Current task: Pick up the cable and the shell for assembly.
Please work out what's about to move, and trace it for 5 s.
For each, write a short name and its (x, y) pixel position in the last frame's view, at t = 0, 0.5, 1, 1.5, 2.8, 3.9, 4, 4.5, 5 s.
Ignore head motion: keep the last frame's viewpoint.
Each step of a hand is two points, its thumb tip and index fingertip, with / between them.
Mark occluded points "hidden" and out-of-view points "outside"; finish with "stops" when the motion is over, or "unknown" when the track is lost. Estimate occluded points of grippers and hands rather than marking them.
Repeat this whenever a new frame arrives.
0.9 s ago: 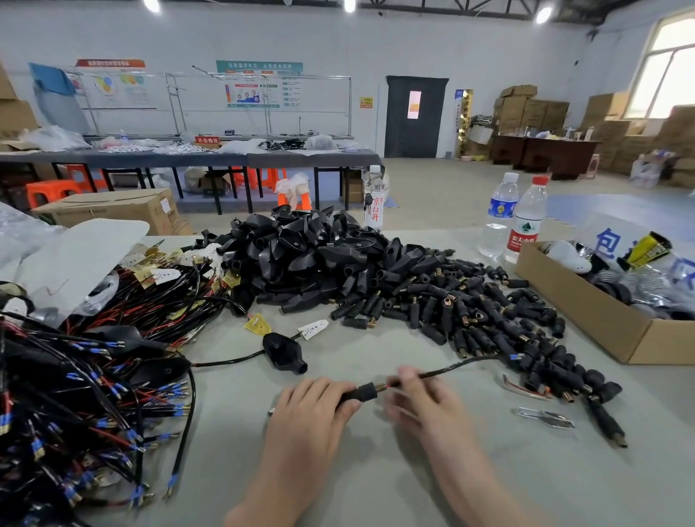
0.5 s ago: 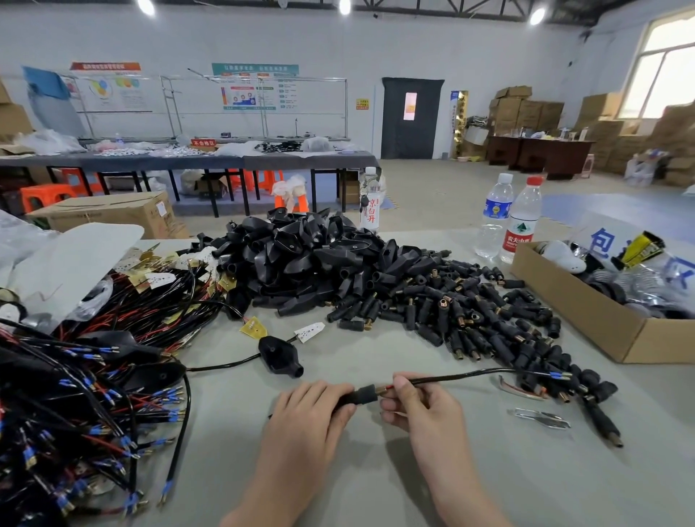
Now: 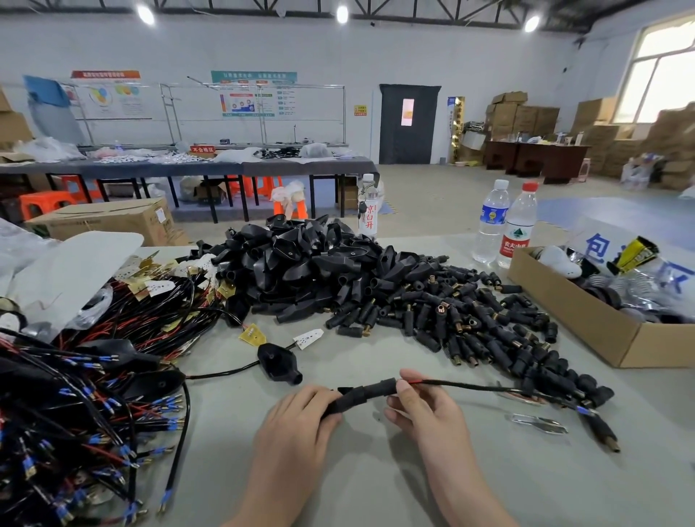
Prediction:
black cable with blue terminals: (456, 385) (447, 388) (448, 388) (452, 391) (455, 395) (454, 398) (450, 394) (438, 392) (402, 396)
black tubular shell: (361, 394) (360, 394) (362, 392) (359, 390) (368, 394) (364, 399) (356, 394) (339, 409) (292, 410)
left hand: (338, 414)/(343, 404) (340, 414)/(346, 395) (341, 410)/(347, 395) (339, 408)/(344, 393) (346, 413)/(352, 397) (351, 417)/(354, 405) (338, 415)/(341, 400) (357, 413)/(354, 401) (312, 413)/(310, 403)
right hand: (398, 385)/(396, 377) (396, 383)/(386, 373) (395, 388)/(385, 373) (398, 379)/(387, 375) (409, 372)/(384, 384) (395, 380)/(371, 390) (400, 379)/(378, 385) (379, 395)/(373, 394) (340, 396)/(330, 398)

